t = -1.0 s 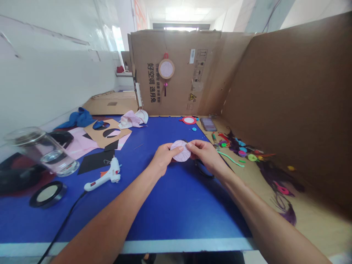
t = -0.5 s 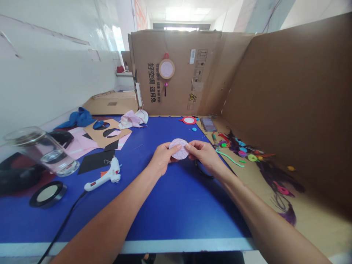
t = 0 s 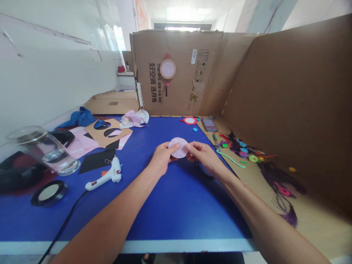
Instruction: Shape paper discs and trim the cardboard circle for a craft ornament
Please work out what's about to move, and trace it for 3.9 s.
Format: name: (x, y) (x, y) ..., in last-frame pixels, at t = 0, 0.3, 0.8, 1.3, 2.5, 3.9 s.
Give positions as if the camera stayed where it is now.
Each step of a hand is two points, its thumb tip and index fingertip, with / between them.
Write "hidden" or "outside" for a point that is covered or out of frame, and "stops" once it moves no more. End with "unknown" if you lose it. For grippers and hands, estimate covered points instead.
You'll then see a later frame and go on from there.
pink patterned paper disc: (179, 147) (181, 147) (181, 147) (180, 150) (179, 149) (183, 155)
left hand: (182, 144)/(181, 145) (182, 143)/(181, 147) (179, 143)/(175, 140) (178, 144)/(176, 143) (175, 142)/(171, 143) (183, 147)/(179, 146)

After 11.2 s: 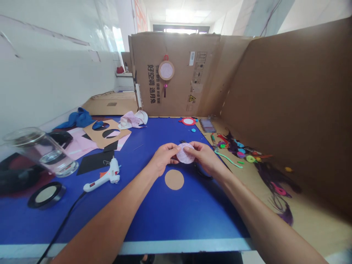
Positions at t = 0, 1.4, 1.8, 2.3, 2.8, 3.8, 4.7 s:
pink patterned paper disc: (185, 153) (168, 141) (168, 142) (169, 143) (170, 144) (170, 145) (169, 164)
brown cardboard circle: (174, 180) (174, 185) (174, 187) (176, 193) (180, 200) (180, 189) (184, 187)
left hand: (183, 147)/(179, 152) (169, 137)/(163, 140) (169, 137)/(164, 141) (170, 138)/(165, 141) (171, 139)/(166, 142) (171, 141)/(167, 144) (173, 162)/(169, 161)
right hand: (184, 148)/(186, 150) (173, 187)/(173, 174) (175, 200)/(174, 179) (177, 195)/(171, 180) (177, 206)/(176, 188) (184, 202)/(172, 183) (183, 168)/(184, 164)

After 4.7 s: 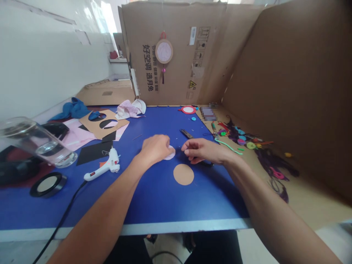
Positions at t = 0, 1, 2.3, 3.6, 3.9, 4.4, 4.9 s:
brown cardboard circle: (184, 174) (186, 175) (182, 144) (184, 131) (185, 137) (186, 136) (183, 134)
left hand: (173, 150)/(168, 149) (182, 183)/(176, 175) (182, 137)/(177, 140) (181, 133)/(177, 138) (183, 134)/(177, 137) (176, 127)/(177, 134) (178, 130)/(175, 135)
right hand: (182, 156)/(183, 152) (185, 165)/(180, 159) (186, 136)/(187, 132) (186, 132)/(189, 135) (183, 136)/(186, 138) (184, 135)/(188, 139) (186, 132)/(188, 137)

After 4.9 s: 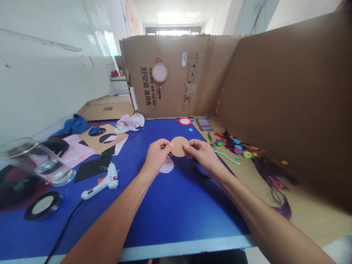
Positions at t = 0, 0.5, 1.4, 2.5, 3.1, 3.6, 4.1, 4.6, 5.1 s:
brown cardboard circle: (180, 147) (181, 150) (180, 148) (180, 147) (180, 147) (183, 157) (186, 152) (180, 157) (184, 151)
left hand: (175, 143)/(172, 148) (182, 151)/(177, 154) (181, 150)/(176, 153) (177, 146)/(175, 151) (174, 144)/(172, 147) (179, 150)/(178, 153) (177, 149)/(177, 152) (177, 149)/(177, 152) (174, 145)/(174, 148)

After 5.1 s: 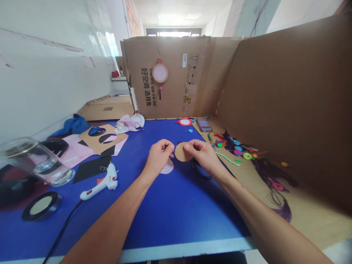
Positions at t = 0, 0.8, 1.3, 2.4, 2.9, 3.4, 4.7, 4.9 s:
brown cardboard circle: (184, 152) (185, 152) (180, 158) (179, 153) (183, 150) (185, 150) (179, 147) (177, 144)
right hand: (184, 146)/(186, 151) (184, 147)/(185, 150) (179, 154)/(182, 158) (179, 154)/(180, 156) (181, 150)/(179, 149) (183, 147)/(185, 150) (188, 148)/(180, 141) (189, 142)/(186, 136)

